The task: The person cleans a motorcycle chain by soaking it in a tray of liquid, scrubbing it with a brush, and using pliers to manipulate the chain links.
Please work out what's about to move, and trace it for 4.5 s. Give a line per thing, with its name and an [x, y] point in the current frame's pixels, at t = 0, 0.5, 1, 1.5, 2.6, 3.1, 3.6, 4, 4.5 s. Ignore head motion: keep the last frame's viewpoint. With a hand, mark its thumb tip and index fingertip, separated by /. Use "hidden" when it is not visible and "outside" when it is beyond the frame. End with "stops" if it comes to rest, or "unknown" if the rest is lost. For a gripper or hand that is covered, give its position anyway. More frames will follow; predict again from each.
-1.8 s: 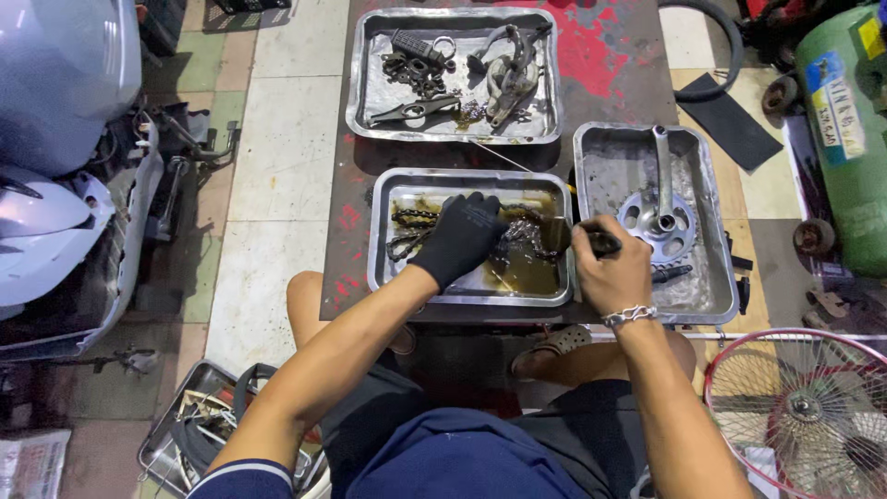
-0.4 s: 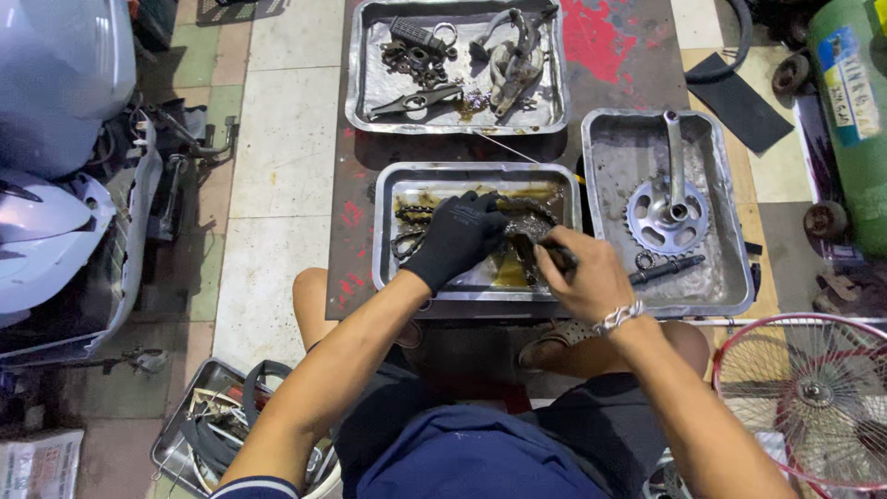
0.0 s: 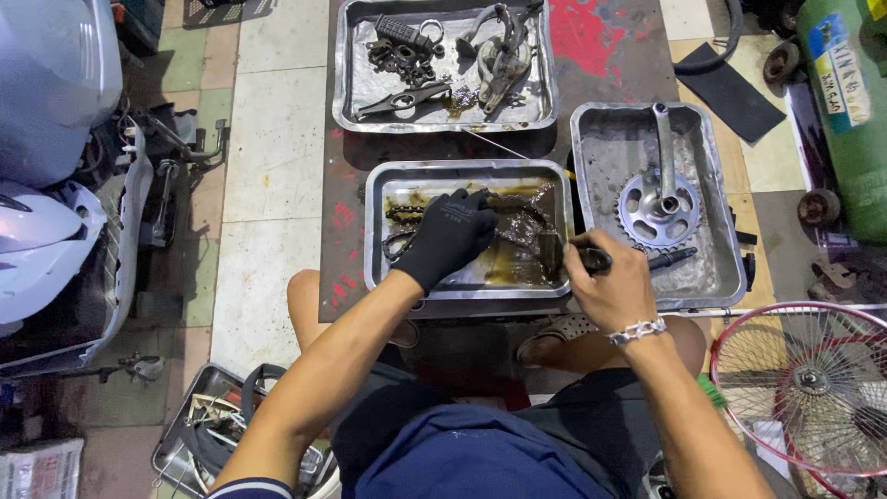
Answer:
greasy metal chain: [478, 222] [481, 226] [488, 227] [488, 228] [490, 234] [487, 222] [467, 199] [486, 216] [468, 217]
black-handled paintbrush: [578, 255] [554, 223] [558, 224] [569, 223] [553, 218] [579, 234] [594, 230] [604, 236] [608, 237]
left hand: [488, 234]/[489, 230] [488, 199]/[492, 201] [489, 200]/[493, 200] [492, 203]/[490, 202] [493, 207]/[495, 202] [473, 207]/[466, 198] [466, 175]/[447, 174] [491, 195]/[495, 169] [484, 176]/[477, 173]
right hand: [569, 246]/[578, 245] [544, 219]/[551, 214] [548, 229]/[556, 221] [558, 220]/[568, 214] [550, 226]/[564, 220] [566, 231]/[574, 228] [580, 225]/[592, 224] [592, 228]/[604, 227] [597, 228]/[607, 225]

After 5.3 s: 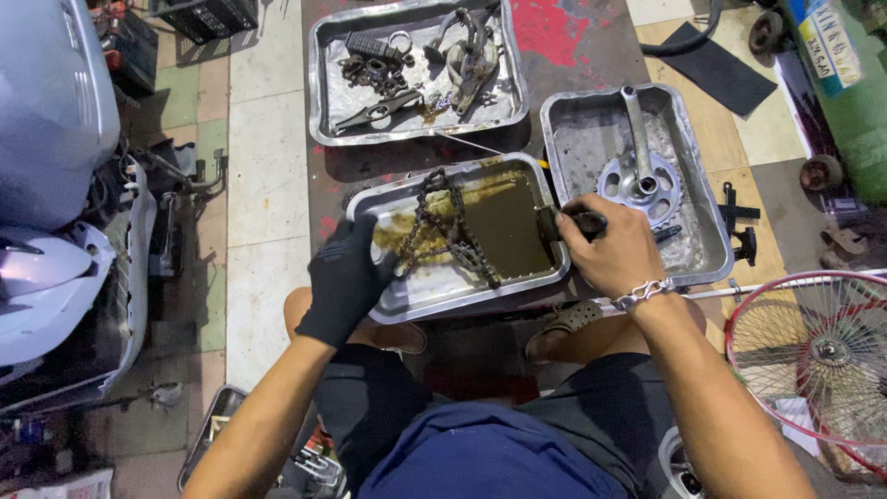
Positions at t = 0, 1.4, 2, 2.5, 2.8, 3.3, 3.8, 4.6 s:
greasy metal chain: [446, 229] [497, 224] [485, 230] [503, 227] [500, 221] [492, 225] [499, 229] [505, 232]
black-handled paintbrush: [574, 223] [546, 245] [530, 240] [556, 249] [550, 242] [549, 246] [553, 232] [604, 244]
left hand: [391, 258]/[374, 223] [479, 250]/[493, 232] [472, 236]/[479, 223] [487, 242]/[491, 222] [486, 232]/[487, 219] [469, 238]/[473, 221] [472, 268]/[481, 263] [509, 202]/[509, 186]
right hand: [561, 219]/[569, 212] [536, 245]/[540, 235] [526, 245]/[528, 236] [551, 247]/[554, 234] [538, 237]/[545, 230] [535, 250]/[538, 240] [545, 228]/[549, 218] [603, 238]/[608, 231]

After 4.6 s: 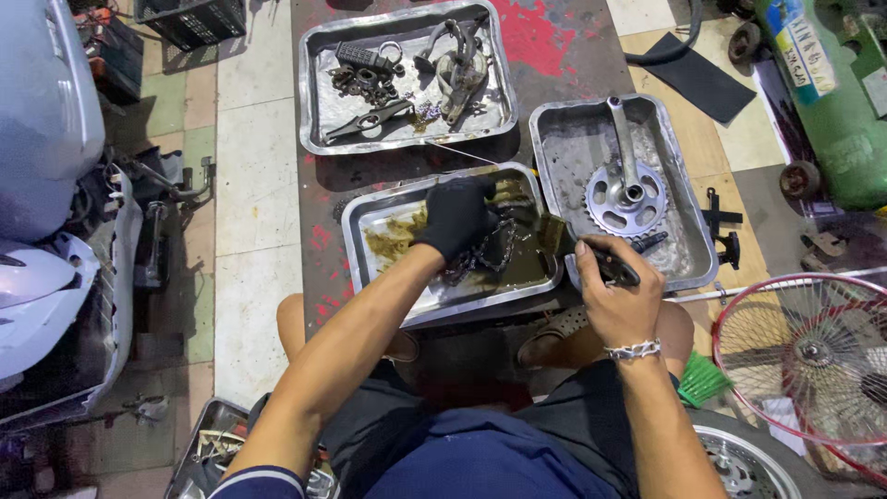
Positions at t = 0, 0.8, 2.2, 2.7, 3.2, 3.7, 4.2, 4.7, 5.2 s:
greasy metal chain: [491, 241] [489, 246] [471, 249] [469, 250] [469, 251] [468, 253] [470, 259] [466, 254] [473, 247]
black-handled paintbrush: [585, 252] [561, 223] [491, 205] [509, 211] [516, 220] [508, 226] [493, 222] [490, 227] [525, 218]
left hand: [493, 212]/[492, 195] [482, 228]/[492, 223] [456, 230]/[457, 224] [454, 230]/[457, 224] [455, 228]/[456, 220] [452, 228]/[454, 223] stops
right hand: [584, 247]/[588, 240] [544, 214]/[547, 209] [483, 213]/[482, 200] [498, 217]/[495, 206] [508, 229]/[511, 217] [502, 235]/[506, 225] [488, 233]/[492, 222] [489, 238]/[496, 227] [514, 222]/[525, 218]

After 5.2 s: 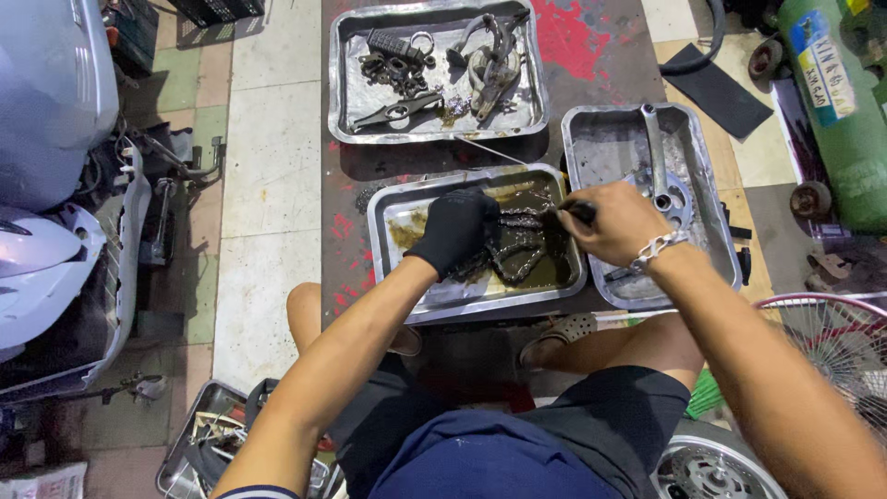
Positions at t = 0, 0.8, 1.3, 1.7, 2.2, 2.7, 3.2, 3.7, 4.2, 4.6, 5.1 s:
greasy metal chain: [509, 240] [504, 243] [504, 236] [491, 234] [485, 235] [482, 237] [483, 235] [481, 240] [481, 236] [495, 232] [537, 179]
black-handled paintbrush: [568, 213] [559, 226] [580, 269] [595, 270] [596, 282] [596, 286] [602, 289] [609, 285] [606, 280] [557, 279] [572, 261]
left hand: [490, 225]/[493, 219] [489, 221]/[490, 213] [447, 248]/[448, 227] [400, 242]/[399, 217] [395, 250]/[399, 225] [380, 274]/[375, 257] [403, 254]/[398, 233] [406, 254]/[401, 245] [404, 254]/[402, 246] [413, 252]/[401, 230] [458, 188]/[495, 191]
right hand: [557, 216]/[566, 213] [550, 216]/[551, 218] [580, 261]/[584, 260] [594, 260]/[597, 255] [594, 274]/[597, 271] [593, 282]/[601, 278] [598, 286]/[604, 282] [610, 284]/[614, 282] [602, 280]/[609, 272] [558, 323]/[553, 271] [619, 337]/[623, 312]

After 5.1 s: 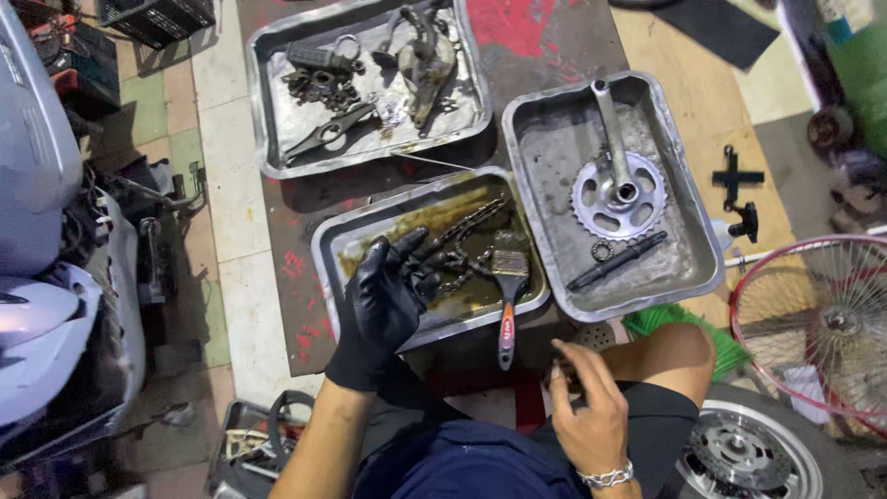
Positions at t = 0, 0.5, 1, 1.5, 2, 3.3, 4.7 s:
left hand: [377, 243]/[421, 232] [589, 142]/[630, 162] outside outside outside outside outside
right hand: [558, 370]/[560, 344] [842, 422]/[821, 377] outside unknown

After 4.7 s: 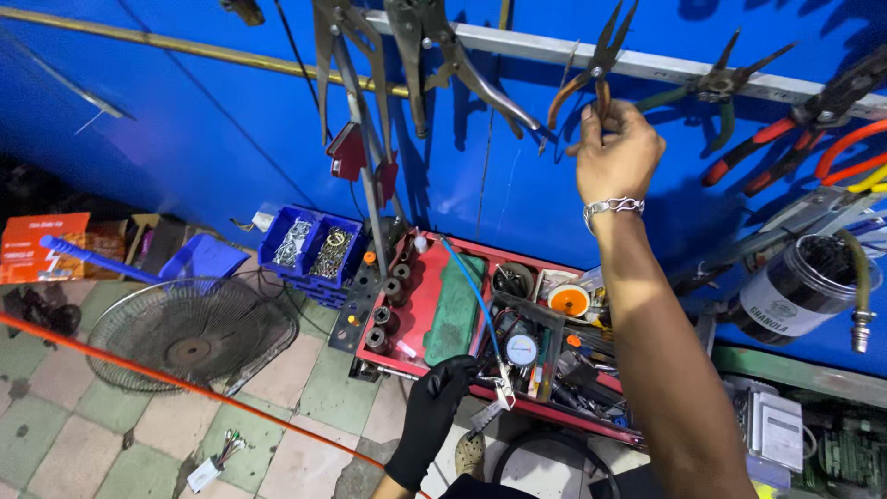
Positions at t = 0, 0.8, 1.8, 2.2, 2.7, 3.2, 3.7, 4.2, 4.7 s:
orange-handled long-nose pliers: [597, 69] outside outside outside outside outside outside outside outside
left hand: [464, 377]/[474, 365] [588, 450]/[594, 444] outside outside outside outside outside outside outside
right hand: [586, 106]/[602, 96] outside outside outside outside outside outside outside outside

